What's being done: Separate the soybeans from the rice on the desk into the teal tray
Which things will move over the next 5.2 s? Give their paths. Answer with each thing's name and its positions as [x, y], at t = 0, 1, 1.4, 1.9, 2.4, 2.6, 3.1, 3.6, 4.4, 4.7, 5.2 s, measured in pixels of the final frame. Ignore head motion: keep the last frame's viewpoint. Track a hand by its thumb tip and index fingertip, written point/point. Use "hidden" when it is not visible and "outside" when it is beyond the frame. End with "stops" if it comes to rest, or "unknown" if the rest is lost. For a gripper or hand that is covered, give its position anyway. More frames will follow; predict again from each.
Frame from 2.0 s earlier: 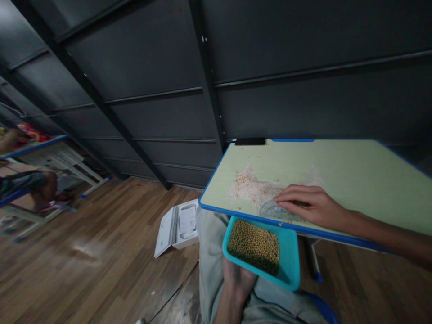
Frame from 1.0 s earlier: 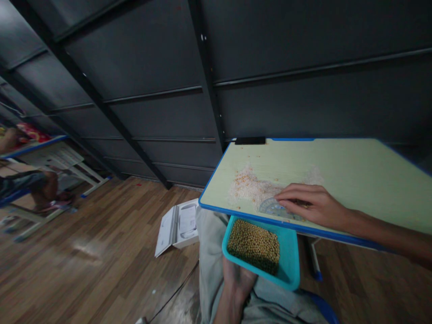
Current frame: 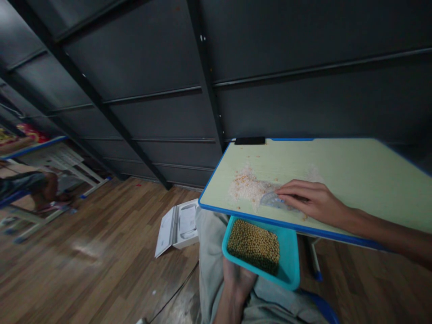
clear plastic protractor: [277, 200] [277, 204] [276, 202] [276, 208] [278, 215] [277, 202] [278, 194] [276, 203] [276, 210] [278, 197] [277, 202]
right hand: [285, 199]/[274, 196] [284, 200]/[274, 199] [284, 199]/[275, 197] [283, 204]/[274, 203] [284, 211]/[275, 210] [284, 200]/[275, 199] [285, 192]/[277, 190] [283, 199]/[275, 197] [283, 206]/[273, 204] [285, 196]/[275, 193] [284, 199]/[275, 197]

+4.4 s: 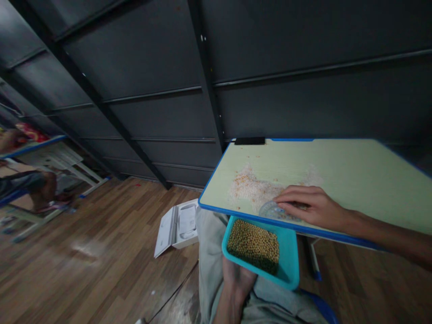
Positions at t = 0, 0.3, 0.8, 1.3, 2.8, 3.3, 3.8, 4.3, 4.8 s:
clear plastic protractor: [276, 211] [278, 198] [277, 202] stops
right hand: [283, 206]/[273, 205] [285, 196]/[275, 193] [284, 199]/[275, 197] stops

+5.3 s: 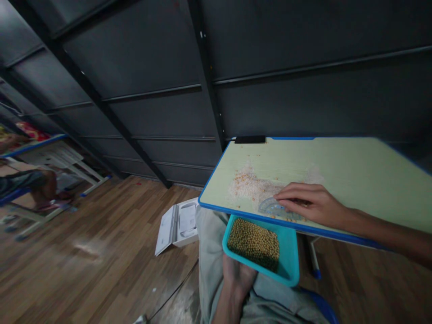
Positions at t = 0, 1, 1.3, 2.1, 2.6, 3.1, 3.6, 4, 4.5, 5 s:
clear plastic protractor: [275, 208] [277, 198] [279, 191] [286, 180] [284, 183] [281, 186] [280, 192] [279, 197] stops
pile of mixed rice and soybeans: [258, 188] [257, 189] [258, 191] [264, 193] [265, 194] [263, 195] stops
right hand: [283, 203]/[274, 202] [284, 197]/[274, 193] [286, 189]/[278, 187] [290, 174]/[285, 173] [286, 179]/[282, 178] [285, 182]/[280, 181] [286, 187]/[279, 187] [285, 191]/[279, 191] stops

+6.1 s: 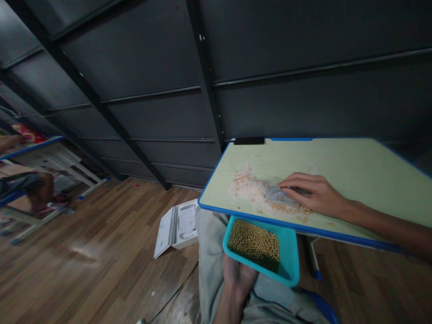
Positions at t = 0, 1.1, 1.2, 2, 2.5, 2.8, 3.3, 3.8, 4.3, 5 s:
clear plastic protractor: [279, 194] [277, 200] [277, 200] [277, 195] [276, 211] [276, 212] [276, 198] [276, 209] [277, 194] [287, 217]
right hand: [287, 191]/[277, 189] [284, 196]/[274, 192] [284, 195]/[274, 192] [285, 194]/[278, 189] [285, 209]/[277, 205] [285, 209]/[276, 206] [285, 198]/[275, 195] [285, 208]/[275, 205] [285, 194]/[276, 190] [294, 212]/[285, 211]

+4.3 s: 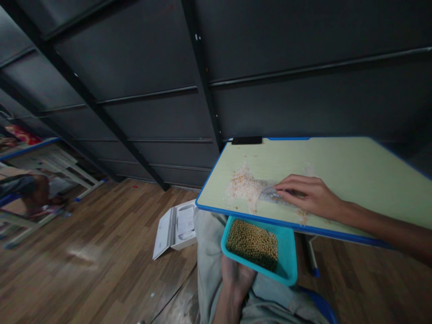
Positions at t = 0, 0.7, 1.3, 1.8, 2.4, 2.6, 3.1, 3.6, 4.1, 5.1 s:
clear plastic protractor: [274, 194] [284, 218] [286, 200] [277, 198] [276, 199] [276, 199] [274, 200] [273, 201] [274, 210] [274, 201]
right hand: [282, 194]/[272, 191] [290, 213]/[281, 212] [290, 196]/[284, 194] [284, 195]/[276, 192] [283, 196]/[273, 192] [283, 197]/[272, 193] [281, 199]/[269, 195] [280, 200]/[268, 194] [281, 206]/[269, 203] [280, 199]/[268, 193]

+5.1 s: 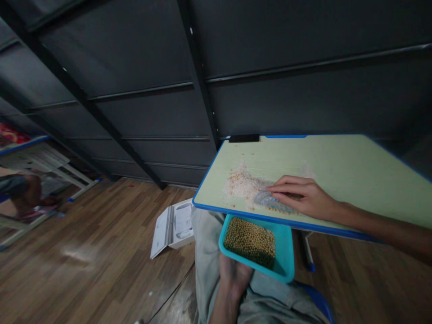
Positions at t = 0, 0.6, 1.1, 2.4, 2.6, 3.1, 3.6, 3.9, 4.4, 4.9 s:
clear plastic protractor: [271, 199] [269, 203] [269, 204] [271, 189] [274, 184] [278, 175] [304, 209] [326, 214] [296, 202] [279, 190]
pile of mixed rice and soybeans: [250, 189] [250, 187] [251, 186] [252, 188] [253, 190] [257, 190] [258, 188] [261, 187] [258, 186] [253, 187]
right hand: [277, 197]/[265, 192] [276, 200]/[265, 195] [276, 202]/[265, 198] [278, 188]/[267, 183] [280, 182]/[271, 177] [284, 172]/[276, 168] [303, 202]/[294, 201] [322, 209]/[319, 210] [293, 195]/[289, 195] [282, 184]/[278, 183]

